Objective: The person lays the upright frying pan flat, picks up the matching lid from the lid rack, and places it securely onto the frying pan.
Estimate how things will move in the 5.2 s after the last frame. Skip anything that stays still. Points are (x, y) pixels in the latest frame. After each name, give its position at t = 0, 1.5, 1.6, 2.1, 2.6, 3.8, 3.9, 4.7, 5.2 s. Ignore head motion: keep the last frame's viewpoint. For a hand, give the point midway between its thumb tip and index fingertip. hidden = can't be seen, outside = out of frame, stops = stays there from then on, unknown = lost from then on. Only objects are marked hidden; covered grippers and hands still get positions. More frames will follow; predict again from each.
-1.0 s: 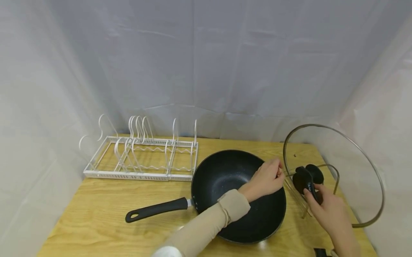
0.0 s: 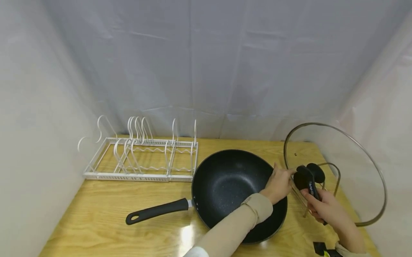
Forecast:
glass lid with black handle: (332, 173) (338, 165) (339, 163) (351, 156) (366, 155) (368, 158) (367, 158) (344, 160) (323, 160)
left hand: (286, 173) (283, 174) (283, 175) (283, 175) (285, 174) (272, 161) (267, 162) (241, 175) (213, 182)
right hand: (293, 193) (302, 192) (303, 191) (309, 188) (316, 191) (316, 201) (316, 201) (297, 203) (282, 207)

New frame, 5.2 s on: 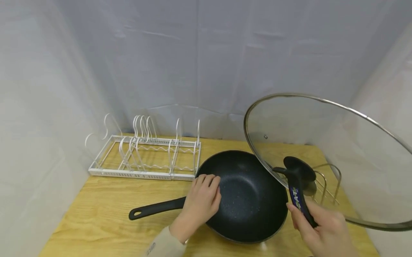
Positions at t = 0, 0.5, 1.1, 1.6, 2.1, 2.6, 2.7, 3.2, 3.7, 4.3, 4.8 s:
glass lid with black handle: (323, 163) (311, 164) (287, 166) (272, 168) (258, 177) (251, 182) (250, 183) (246, 187) (244, 189) (241, 192) (240, 193)
left hand: (214, 181) (194, 189) (173, 201) stops
right hand: (281, 208) (273, 214) (265, 219) (257, 209) (255, 207) (253, 204) (252, 202) (249, 194) (246, 191) (242, 191) (242, 191)

